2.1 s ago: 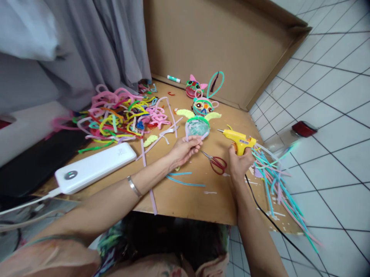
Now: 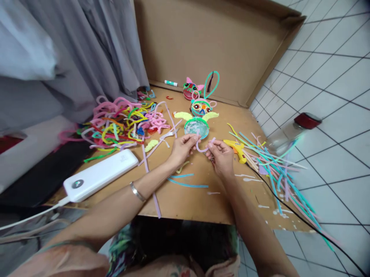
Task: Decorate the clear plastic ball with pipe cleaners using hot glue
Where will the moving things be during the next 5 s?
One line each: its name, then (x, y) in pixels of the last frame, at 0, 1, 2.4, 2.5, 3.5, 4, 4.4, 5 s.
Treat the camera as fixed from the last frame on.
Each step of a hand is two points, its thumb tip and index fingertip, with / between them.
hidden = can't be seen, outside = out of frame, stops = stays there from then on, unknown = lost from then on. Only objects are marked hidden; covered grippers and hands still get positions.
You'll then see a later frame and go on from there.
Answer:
short lilac pipe cleaner: (202, 151) (204, 153) (204, 154) (204, 154) (204, 155) (204, 155) (203, 156) (201, 159)
left hand: (203, 136)/(200, 140) (209, 146)/(204, 150) (208, 148)/(204, 151) (207, 148)/(204, 150) (206, 149)/(204, 152) (204, 150)/(204, 153) (201, 145)/(201, 146) (204, 149)/(202, 149)
right hand: (207, 143)/(209, 143) (205, 145)/(207, 146) (206, 144)/(204, 146) (205, 144)/(204, 146) (205, 145)/(204, 148) (206, 146)/(205, 148) (204, 147)/(202, 149) (200, 149)/(200, 152)

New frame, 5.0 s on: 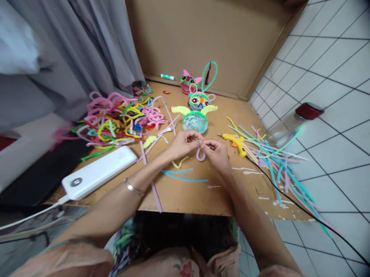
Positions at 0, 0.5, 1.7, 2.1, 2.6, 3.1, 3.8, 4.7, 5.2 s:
short lilac pipe cleaner: (201, 153) (200, 149) (204, 151) (202, 145) (198, 136) (202, 150) (203, 152) (204, 149) (198, 148)
left hand: (203, 143)/(201, 144) (203, 138)/(197, 141) (205, 140)/(199, 142) (202, 136)/(197, 139) (198, 126)/(194, 135) (201, 140)/(199, 144) (203, 142)/(200, 145) (209, 144)/(203, 142) (202, 144)/(201, 145)

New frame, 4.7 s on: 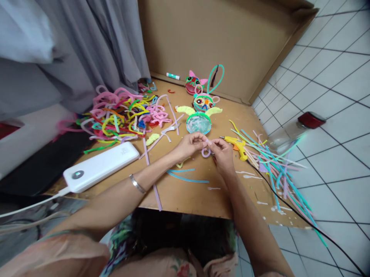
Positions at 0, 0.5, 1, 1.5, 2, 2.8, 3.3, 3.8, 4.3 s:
short lilac pipe cleaner: (206, 150) (201, 149) (209, 140) (204, 140) (205, 139) (205, 138) (204, 137) (208, 135) (204, 124)
left hand: (213, 146)/(206, 143) (205, 146)/(203, 146) (208, 136)/(202, 139) (206, 131)/(202, 137) (205, 130)/(203, 137) (205, 131)/(201, 139) (201, 127)/(198, 135) (194, 129)/(193, 127) (193, 130)/(191, 123)
right hand: (207, 142)/(209, 145) (208, 143)/(206, 146) (217, 140)/(217, 143) (210, 142)/(210, 145) (211, 142)/(211, 145) (212, 142)/(212, 144) (213, 141)/(213, 144) (217, 137)/(218, 140) (211, 125)/(213, 127)

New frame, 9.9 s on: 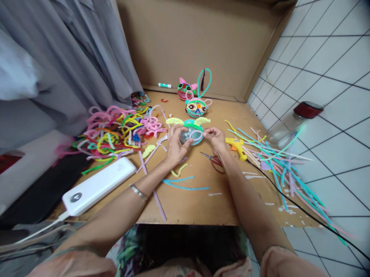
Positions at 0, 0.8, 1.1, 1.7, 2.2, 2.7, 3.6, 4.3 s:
yellow hot glue gun: (237, 144) (237, 144) (237, 144) (237, 144) (237, 144) (236, 146) (225, 130) (224, 129)
short lilac pipe cleaner: (195, 135) (194, 135) (194, 135) (189, 139) stops
left hand: (194, 138)/(188, 132) (190, 138)/(186, 131) (189, 139)/(186, 132) (194, 140)/(191, 137) (194, 138)/(191, 138) stops
right hand: (201, 133)/(206, 133) (200, 132)/(203, 133) (200, 134)/(202, 134) (195, 138)/(198, 138) (193, 138)/(196, 139) (218, 134)/(219, 133) (223, 138)/(230, 134) (222, 138)/(229, 135)

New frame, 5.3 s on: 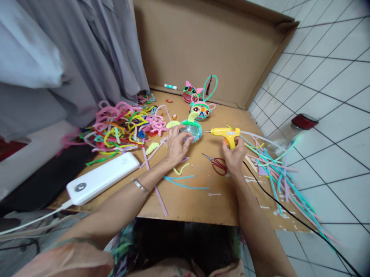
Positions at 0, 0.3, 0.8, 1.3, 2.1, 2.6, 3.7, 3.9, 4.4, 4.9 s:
short lilac pipe cleaner: (188, 138) (188, 138) (187, 136) (187, 135) (200, 141) (193, 138) stops
left hand: (194, 136)/(191, 138) (193, 136)/(191, 138) (192, 135)/(190, 137) (191, 134)/(189, 136) (200, 143)/(198, 142) (194, 135)/(188, 136) (195, 136)/(191, 137) (194, 136)/(190, 137) stops

